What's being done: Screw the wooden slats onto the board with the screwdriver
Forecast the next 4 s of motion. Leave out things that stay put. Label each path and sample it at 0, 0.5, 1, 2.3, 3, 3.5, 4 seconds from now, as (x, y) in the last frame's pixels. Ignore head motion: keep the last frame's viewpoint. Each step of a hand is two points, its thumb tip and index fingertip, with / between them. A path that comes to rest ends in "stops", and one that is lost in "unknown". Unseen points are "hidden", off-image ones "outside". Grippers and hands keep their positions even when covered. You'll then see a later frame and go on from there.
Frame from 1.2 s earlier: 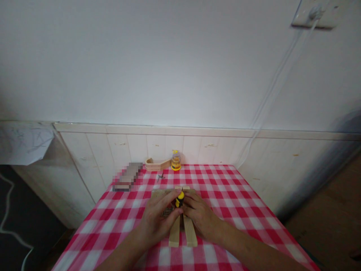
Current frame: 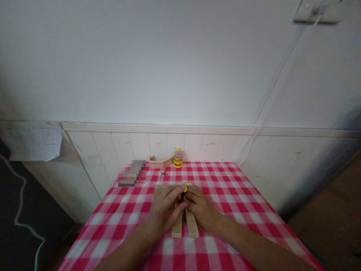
left hand: (182, 199)/(185, 186) (183, 200)/(184, 185) (181, 200)/(182, 184) (177, 197)/(178, 179) (178, 198)/(177, 180) (178, 198)/(176, 180) (177, 198)/(174, 177)

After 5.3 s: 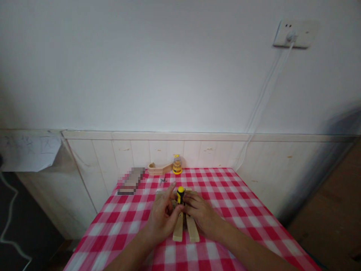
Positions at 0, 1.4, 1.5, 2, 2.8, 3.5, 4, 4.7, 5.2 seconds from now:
left hand: (178, 203)/(170, 181) (179, 204)/(180, 188) (178, 204)/(180, 188) (180, 203)/(179, 188) (179, 204)/(181, 188) (179, 204)/(179, 190) (179, 203)/(180, 189) (180, 206)/(183, 192) (181, 205)/(183, 192)

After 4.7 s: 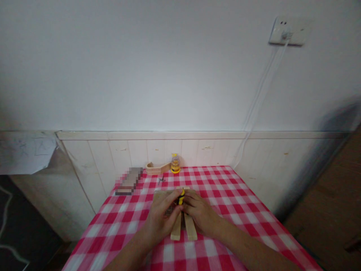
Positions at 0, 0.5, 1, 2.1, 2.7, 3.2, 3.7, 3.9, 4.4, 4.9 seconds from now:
left hand: (178, 205)/(181, 191) (179, 203)/(181, 190) (177, 204)/(181, 190) (178, 203)/(176, 188) (177, 203)/(177, 187) (178, 203)/(179, 186) (176, 201)/(174, 183) (175, 203)/(174, 184) (177, 204)/(176, 189) (177, 203)/(177, 188)

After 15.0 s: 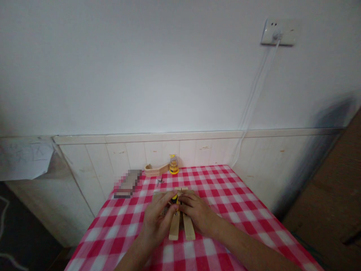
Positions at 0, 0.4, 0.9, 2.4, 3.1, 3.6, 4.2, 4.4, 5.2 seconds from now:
left hand: (173, 203)/(176, 193) (173, 203)/(170, 186) (175, 203)/(176, 193) (177, 205)/(178, 192) (175, 205)/(177, 191) (176, 205)/(171, 185) (175, 204)/(172, 188) (174, 204)/(173, 189) (175, 205)/(176, 192)

